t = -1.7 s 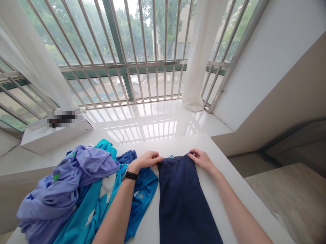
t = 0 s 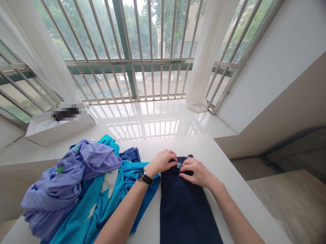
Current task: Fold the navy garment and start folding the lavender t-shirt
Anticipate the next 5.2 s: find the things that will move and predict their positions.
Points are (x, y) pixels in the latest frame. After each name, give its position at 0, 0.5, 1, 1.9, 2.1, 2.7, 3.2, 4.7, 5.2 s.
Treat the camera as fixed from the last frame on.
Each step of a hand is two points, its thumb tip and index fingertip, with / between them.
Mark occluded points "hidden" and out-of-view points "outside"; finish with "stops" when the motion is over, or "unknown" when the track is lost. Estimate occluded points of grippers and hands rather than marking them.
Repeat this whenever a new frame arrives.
left hand: (176, 163)/(178, 164) (179, 163)/(183, 158) (181, 170)/(182, 167) (163, 164)/(165, 160) (167, 157)/(166, 159) (162, 152)/(162, 150) (160, 232)/(158, 232) outside/(197, 211) (166, 189)/(163, 169)
right hand: (181, 174)/(180, 175) (184, 169)/(182, 170) (186, 166)/(183, 167) (191, 154)/(189, 154) (191, 154)/(189, 154) (194, 153)/(194, 149) (160, 153)/(162, 155) (183, 156)/(184, 152) (196, 183)/(197, 172)

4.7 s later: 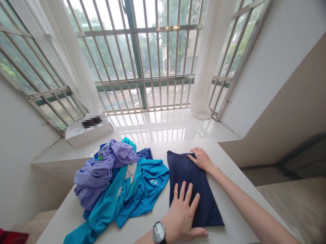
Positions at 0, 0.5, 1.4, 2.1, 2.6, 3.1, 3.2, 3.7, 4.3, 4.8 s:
navy garment: (191, 183) (189, 185) (188, 184) (186, 174) (185, 158) (191, 183) (191, 183) (191, 187) (193, 185) (187, 183)
left hand: (207, 230)/(201, 193) (175, 178)/(172, 164) (181, 187)/(179, 169) (172, 168)/(175, 164) (173, 167)/(178, 170) (180, 183)/(179, 177) (183, 177)/(180, 169) (179, 174)/(177, 172) (197, 191)/(190, 170) (186, 188)/(180, 167)
right hand: (189, 155)/(190, 152) (200, 176)/(201, 168) (198, 182)/(192, 169) (196, 170)/(195, 168) (205, 168)/(196, 170) (205, 184)/(201, 179) (198, 175)/(196, 168) (191, 174)/(193, 171) (196, 171)/(196, 164) (190, 179)/(191, 168)

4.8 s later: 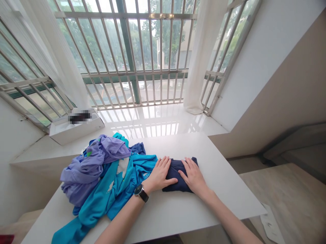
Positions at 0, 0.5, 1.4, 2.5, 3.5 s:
navy garment: (178, 175) (181, 177) (182, 175) (187, 173) (191, 152)
left hand: (176, 180)/(172, 160) (164, 164)/(163, 162) (166, 157)/(166, 161) (187, 170)/(183, 160) (196, 161)/(186, 148)
right hand: (181, 171)/(183, 161) (193, 165)/(195, 163) (195, 160)/(195, 162) (193, 163)/(197, 156) (196, 156)/(198, 147)

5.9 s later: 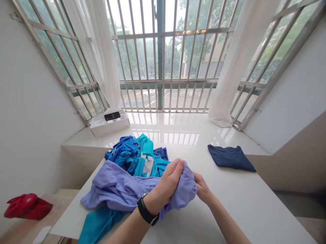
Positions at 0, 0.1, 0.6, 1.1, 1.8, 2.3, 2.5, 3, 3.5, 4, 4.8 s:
lavender t-shirt: (140, 188) (143, 188) (163, 188) (159, 174) (193, 181) (188, 184) (185, 185) (181, 182) (183, 180) (185, 178) (173, 200)
left hand: (185, 159)/(182, 171) (178, 163)/(178, 173) (154, 157)/(151, 170) (142, 135)/(142, 141) (146, 127)/(146, 128) unknown
right hand: (187, 175)/(181, 177) (191, 171)/(185, 175) (213, 184)/(218, 184) (239, 154)/(235, 158) (265, 148)/(281, 151) (239, 133)/(237, 138) (228, 136)/(229, 140) (213, 142)/(218, 142) (221, 137)/(225, 137) (228, 131)/(233, 130) (184, 174)/(181, 162)

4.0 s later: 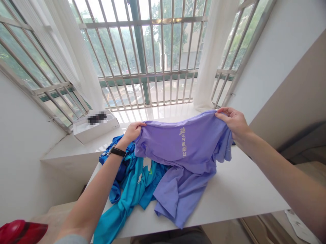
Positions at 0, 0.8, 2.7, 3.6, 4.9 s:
lavender t-shirt: (183, 161) (176, 182) (185, 155) (186, 140) (186, 190)
left hand: (143, 128)/(147, 127) (159, 169)/(159, 160) (139, 121)/(138, 124) (122, 101)/(126, 102) (144, 153)/(139, 155)
right hand: (213, 114)/(217, 113) (182, 158)/(177, 149) (230, 125)/(234, 119) (264, 83)/(258, 86) (211, 143)/(216, 145)

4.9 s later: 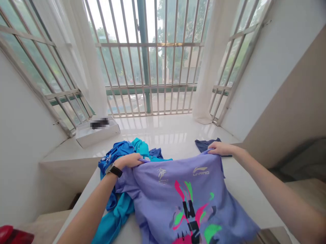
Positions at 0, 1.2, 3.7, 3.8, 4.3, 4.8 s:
lavender t-shirt: (182, 200) (177, 180) (179, 187) (179, 187) (178, 183) (179, 186)
left hand: (144, 160)/(139, 161) (150, 221)/(150, 213) (146, 149)/(146, 151) (149, 150)/(149, 150) (147, 151)/(142, 150) (144, 146)/(140, 149)
right hand: (207, 153)/(212, 155) (228, 211)/(220, 199) unknown

